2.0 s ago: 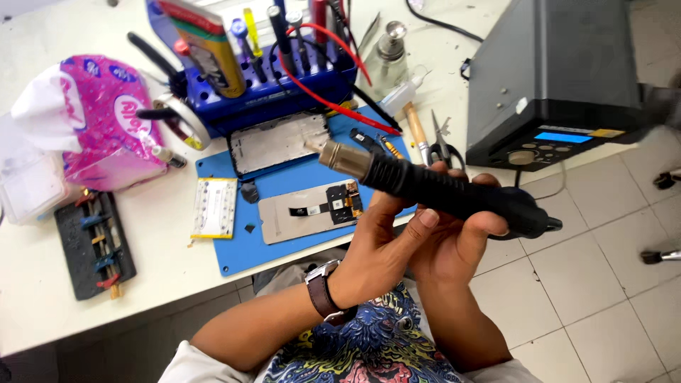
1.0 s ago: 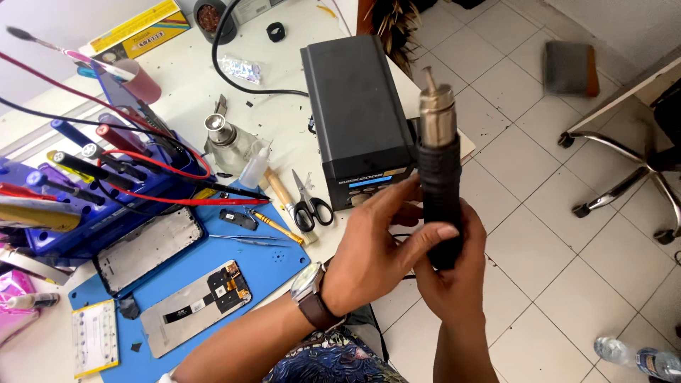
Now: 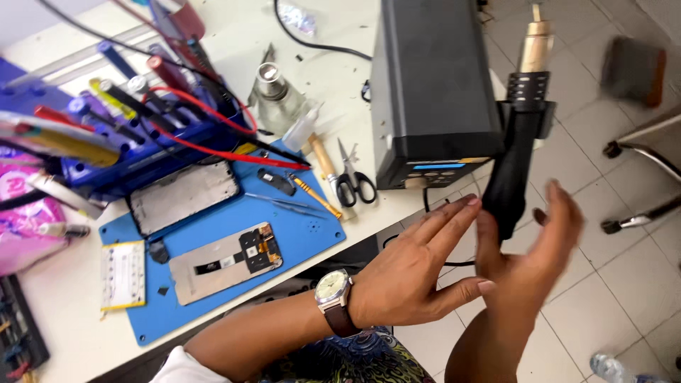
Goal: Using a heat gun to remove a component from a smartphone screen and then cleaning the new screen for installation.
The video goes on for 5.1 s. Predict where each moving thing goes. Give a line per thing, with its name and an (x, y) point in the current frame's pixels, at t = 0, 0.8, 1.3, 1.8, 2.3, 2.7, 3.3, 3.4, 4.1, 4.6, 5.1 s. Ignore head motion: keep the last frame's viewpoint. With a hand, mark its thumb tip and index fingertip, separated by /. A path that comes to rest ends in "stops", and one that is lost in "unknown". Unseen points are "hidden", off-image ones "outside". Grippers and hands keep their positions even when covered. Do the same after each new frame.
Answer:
left hand: (484, 290)/(472, 201) (231, 260)/(226, 239) (232, 291)/(215, 242) (230, 291)/(216, 242) (226, 288)/(213, 245) (228, 292)/(211, 238) (229, 288)/(208, 242) (228, 289)/(214, 247) (231, 288)/(218, 264) (224, 273)/(212, 270) (227, 256)/(212, 255)
right hand: (473, 219)/(537, 183) (300, 260)/(301, 233) (270, 280)/(256, 222) (275, 275)/(252, 210) (272, 276)/(256, 207) (270, 277)/(258, 210) (269, 278)/(258, 212) (267, 283)/(257, 216) (254, 284)/(252, 229) (251, 264)/(256, 234) (246, 260)/(258, 235)

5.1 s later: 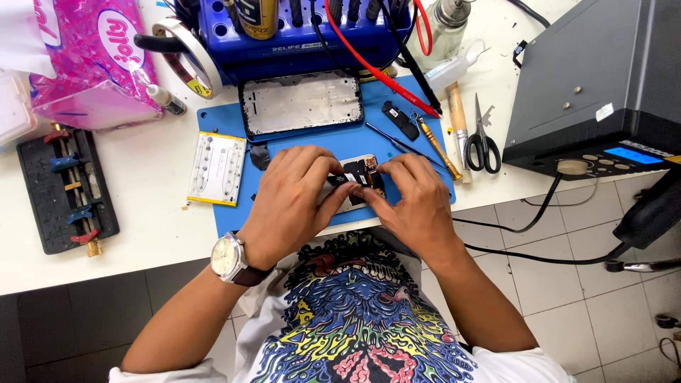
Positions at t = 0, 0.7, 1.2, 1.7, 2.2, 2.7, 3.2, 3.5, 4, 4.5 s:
phone screen with flex cable: (336, 186) (334, 184) (333, 182) (334, 184) (334, 184) (333, 182) (337, 182) (340, 179) (340, 177) (347, 172)
left hand: (351, 182)/(336, 176) (348, 205)/(341, 180) (347, 205)/(339, 179) (346, 206)/(339, 178) (346, 206)/(339, 177) (348, 205)/(339, 178) (346, 204)/(336, 178) (348, 210)/(338, 171) (348, 203)/(339, 160) (352, 203)/(335, 148)
right hand: (355, 192)/(374, 170) (372, 170)/(381, 183) (374, 169)/(381, 180) (380, 170)/(393, 189) (385, 168)/(390, 176) (392, 159)/(399, 171) (398, 159)/(402, 173) (394, 154)/(395, 162) (389, 164)/(398, 152) (412, 154)/(416, 142)

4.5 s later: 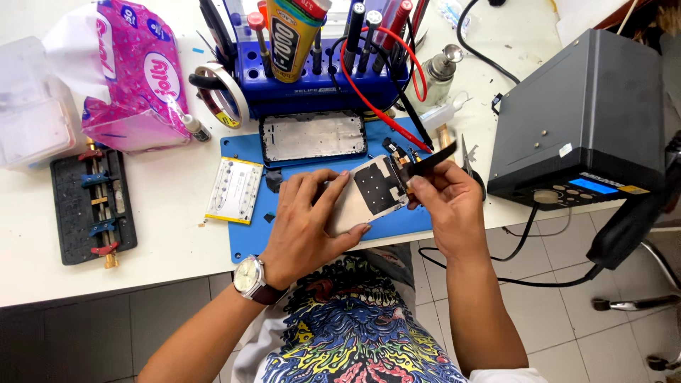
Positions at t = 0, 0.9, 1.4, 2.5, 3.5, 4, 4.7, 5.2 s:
phone screen with flex cable: (358, 196) (343, 170) (355, 197) (353, 204) stops
left hand: (362, 223)/(350, 173) (355, 219)/(340, 173) (272, 192)/(286, 188) (293, 205)/(291, 177) (305, 203)/(308, 197) (306, 205)/(306, 199) (301, 207)/(301, 202) (310, 205)/(307, 201)
right hand: (413, 182)/(416, 173) (346, 220)/(347, 155) (346, 230)/(343, 173) (350, 228)/(340, 198) (346, 229)/(337, 195) (346, 231)/(341, 197) stops

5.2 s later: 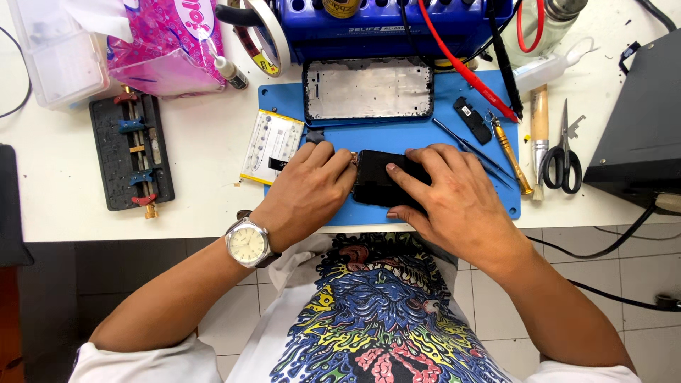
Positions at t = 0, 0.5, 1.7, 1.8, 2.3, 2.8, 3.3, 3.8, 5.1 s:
tiny dark screen component: hidden hidden hidden hidden hidden hidden (313, 140) (247, 108) (233, 129)
left hand: (351, 177)/(348, 171) (353, 175)/(347, 169) (344, 171)/(333, 177) (344, 175)/(335, 176) (353, 167)/(333, 177) (335, 164)/(323, 174) (307, 143)/(303, 147) (239, 120)/(244, 116) (334, 166)/(337, 128)

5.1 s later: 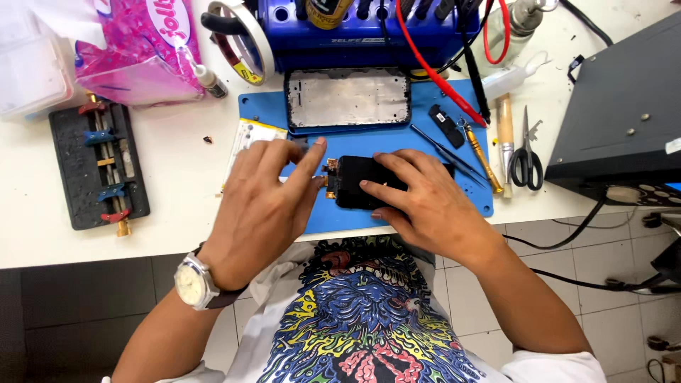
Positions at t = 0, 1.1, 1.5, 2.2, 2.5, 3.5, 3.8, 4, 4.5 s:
phone screen with flex cable: (385, 184) (371, 183) (384, 183) stops
wooden-handled brush: (505, 140) (505, 140) (521, 101) (566, 101) (639, 157) (620, 108) (572, 66) (564, 63) (563, 60)
small translucent squeeze bottle: (504, 82) (504, 82) (504, 82) (524, 95) (526, 97) (530, 105) stops
left hand: (319, 174)/(321, 137) (375, 198)/(372, 162) (478, 214)/(489, 182) (516, 107)/(527, 79) (519, 109)/(518, 91) (507, 145)/(498, 100) (457, 157)/(450, 117) (464, 164)/(458, 125) (461, 167)/(455, 125)
right hand: (376, 212)/(363, 184) (405, 187)/(404, 160) (497, 137)/(516, 108) (546, 120)/(589, 84) (602, 151)/outside (605, 108)/(637, 111) (555, 72)/(578, 55) (548, 71)/(572, 57) (543, 67)/(565, 51)

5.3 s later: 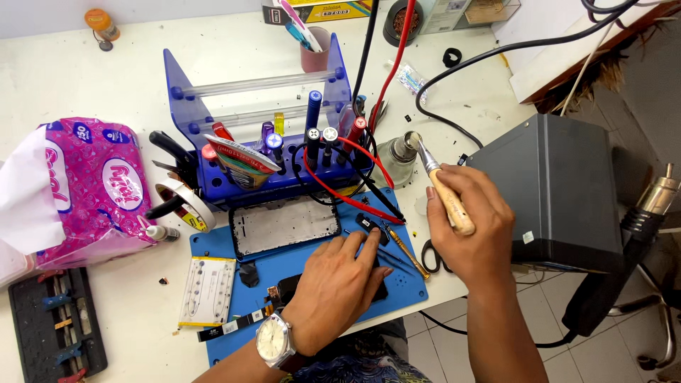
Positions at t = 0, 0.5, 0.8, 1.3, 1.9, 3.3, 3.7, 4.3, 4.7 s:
wooden-handled brush: (439, 184) (444, 178) (399, 204) (333, 242) (331, 258) (286, 278) (290, 281) (277, 286) (308, 258)
white tissue sheet: (30, 194) (30, 194) (30, 194) (30, 194) outside (183, 304) (182, 318) (185, 324) (182, 324)
left hand: (390, 267)/(379, 230) (378, 276)/(366, 236) (287, 298)/(274, 264) (75, 244)/outside outside (244, 326)/(246, 287) (234, 330)/(231, 312) (246, 335)/(256, 300) (237, 334)/(235, 303)
right hand: (432, 189)/(437, 175) (423, 190)/(417, 174) unknown

